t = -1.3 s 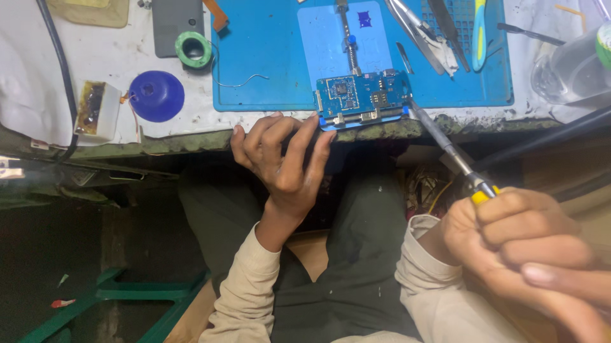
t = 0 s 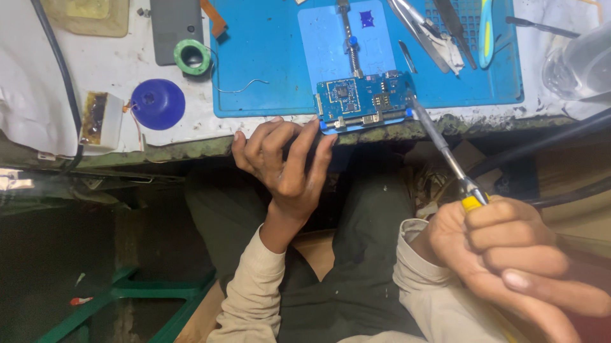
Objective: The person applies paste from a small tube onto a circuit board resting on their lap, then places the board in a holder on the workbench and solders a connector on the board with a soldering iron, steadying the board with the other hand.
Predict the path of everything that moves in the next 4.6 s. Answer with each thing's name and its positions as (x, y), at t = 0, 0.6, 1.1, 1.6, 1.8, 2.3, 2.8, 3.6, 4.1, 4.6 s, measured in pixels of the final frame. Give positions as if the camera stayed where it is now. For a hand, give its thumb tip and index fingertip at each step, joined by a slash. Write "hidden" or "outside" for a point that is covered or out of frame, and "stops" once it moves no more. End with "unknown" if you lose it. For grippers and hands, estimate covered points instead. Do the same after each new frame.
yellow-handled soldering iron: (472, 195) (477, 198) (483, 200) (489, 210) (486, 203) (491, 201) (484, 201) (483, 198) (519, 164) (544, 143)
right hand: (520, 288)/(589, 318) (550, 295)/(608, 308) (559, 279)/outside (583, 342)/(548, 288) (584, 334)/(547, 284) (595, 330)/(556, 276) (567, 317)/(570, 276) (578, 304)/(552, 262) outside/(561, 227) outside/(605, 199)

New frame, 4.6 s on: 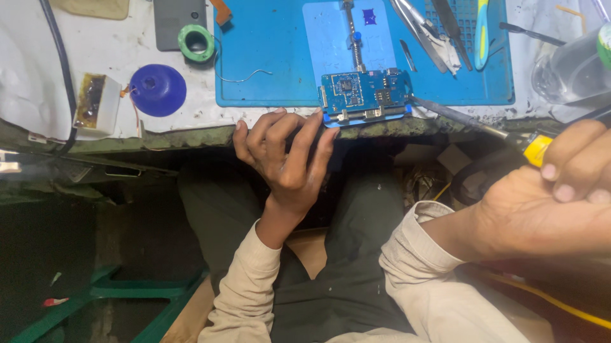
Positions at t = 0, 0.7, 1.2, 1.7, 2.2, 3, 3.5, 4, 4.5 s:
yellow-handled soldering iron: (530, 145) (518, 138) (528, 154) (462, 196) (325, 151) (262, 37) (261, 37) (265, 35) (292, 72)
left hand: (332, 127)/(318, 114) (332, 125)/(318, 113) (332, 115)/(319, 102) (420, 235)/(411, 206) (336, 190)/(339, 167) (276, 74)/(249, 40) (274, 78)/(248, 55) (277, 78)/(250, 54) (297, 120)/(279, 96)
right hand: outside/(585, 198) outside/(589, 178) outside/(610, 199) (539, 341)/(540, 282) (325, 237)/(358, 193) (395, 230)/(391, 216) (379, 228)/(376, 214) (363, 235)/(362, 222) (355, 237)/(355, 225)

